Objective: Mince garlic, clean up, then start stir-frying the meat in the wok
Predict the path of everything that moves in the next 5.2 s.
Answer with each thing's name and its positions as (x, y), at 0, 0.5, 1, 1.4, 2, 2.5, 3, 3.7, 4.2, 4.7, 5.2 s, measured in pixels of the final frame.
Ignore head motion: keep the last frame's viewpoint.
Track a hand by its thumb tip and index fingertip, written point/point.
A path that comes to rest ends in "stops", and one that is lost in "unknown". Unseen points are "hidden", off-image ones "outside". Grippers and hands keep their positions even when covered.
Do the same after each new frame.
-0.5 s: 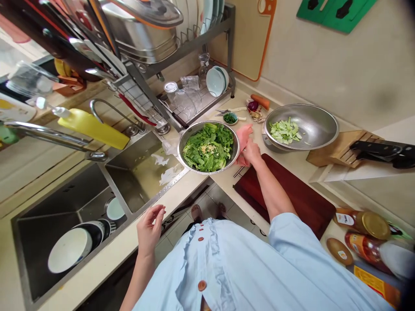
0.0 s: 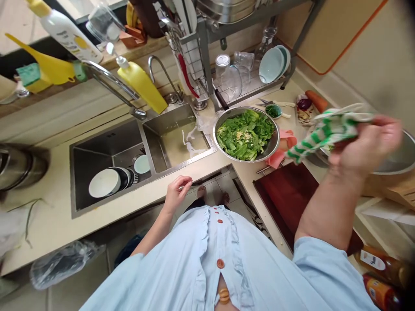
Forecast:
green and white striped cloth: hidden (228, 187) (201, 174) (221, 145) (142, 191) (100, 211) (89, 219) (75, 225) (52, 247) (77, 207) (78, 207)
large crumpled clear plastic bag: (10, 229) (10, 229) (10, 229) (10, 229) (10, 229) (10, 229) (10, 229) (10, 229) outside outside outside
left hand: (192, 183)/(192, 183) (193, 184)/(211, 174) (176, 184)/(180, 173) (112, 214)/(122, 211) (73, 257)/(87, 253) (71, 284)/(86, 279) (63, 288)/(83, 280) (47, 217)/(51, 211) (0, 225)/(11, 223) (15, 248)/(28, 242) (10, 274)/(22, 267)

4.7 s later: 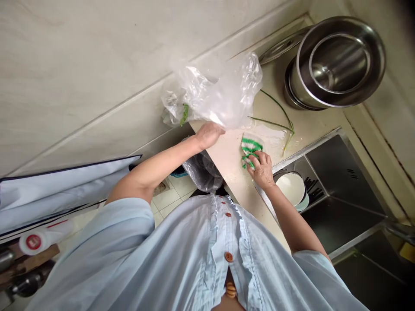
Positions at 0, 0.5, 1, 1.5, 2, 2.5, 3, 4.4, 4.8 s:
green and white striped cloth: (250, 149) (250, 151) (249, 151) (248, 150) (246, 149) (251, 156) (251, 156) (245, 146) (227, 120)
large crumpled clear plastic bag: (217, 91) (215, 103) (215, 102) (232, 68) (235, 72) (212, 79) (206, 77) (230, 90) (214, 85)
small clear plastic bag: hidden (229, 134) (229, 134) (229, 134) (229, 134) (230, 123) (205, 79) hidden hidden
long green onion stalk: (282, 126) (282, 126) (282, 126) (282, 126) (282, 126) (282, 126) (282, 126) (206, 73) (203, 112)
left hand: (220, 133)/(223, 137) (205, 157)/(209, 160) (217, 131)/(220, 118) (239, 87)/(246, 75) (228, 91)/(230, 63) (206, 92)/(206, 94) (209, 102)/(210, 98) (224, 37)/(239, 29) (218, 113)/(224, 107)
right hand: (247, 164)/(247, 157) (247, 164)/(246, 157) (246, 163)/(247, 156) (247, 163)/(247, 156) (241, 153)/(242, 143) (259, 116)/(253, 115) (208, 80)/(205, 73) (245, 155)/(243, 149) (217, 131)/(217, 121)

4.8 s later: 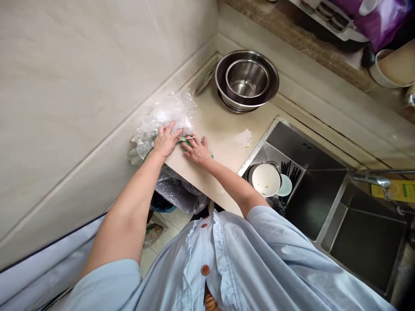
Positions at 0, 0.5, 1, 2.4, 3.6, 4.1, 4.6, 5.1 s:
green and white striped cloth: (190, 142) (271, 142) (203, 117) (256, 117) hidden (261, 128) stops
long green onion stalk: (170, 142) (160, 148) (159, 147) (155, 148) (154, 150) (156, 154) (156, 157) (157, 159)
round steel pot lid: (205, 81) (205, 81) (205, 81) (205, 81) (205, 81) (205, 81) (204, 111) (245, 61)
right hand: (184, 154)/(182, 146) (273, 141)/(273, 138) (196, 118)/(195, 111) (256, 113)/(257, 107) unknown

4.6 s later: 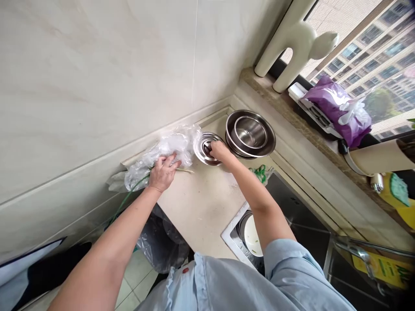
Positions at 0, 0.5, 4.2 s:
round steel pot lid: (209, 149) (254, 122) outside
small steel pot: (250, 133) (250, 133) outside
right hand: (213, 153)/(212, 152) (257, 129)/(257, 127) outside

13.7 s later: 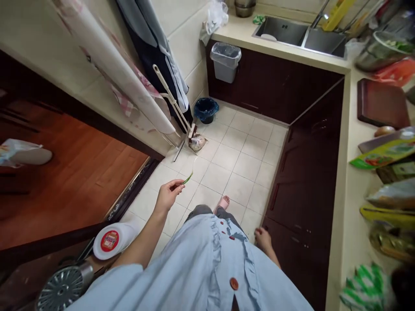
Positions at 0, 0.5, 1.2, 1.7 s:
long green onion stalk: (185, 181) (201, 101) (235, 45) (228, 25)
left hand: (186, 183)/(184, 180) (202, 109)/(198, 111) (235, 47)/(230, 52) (230, 26)/(227, 29)

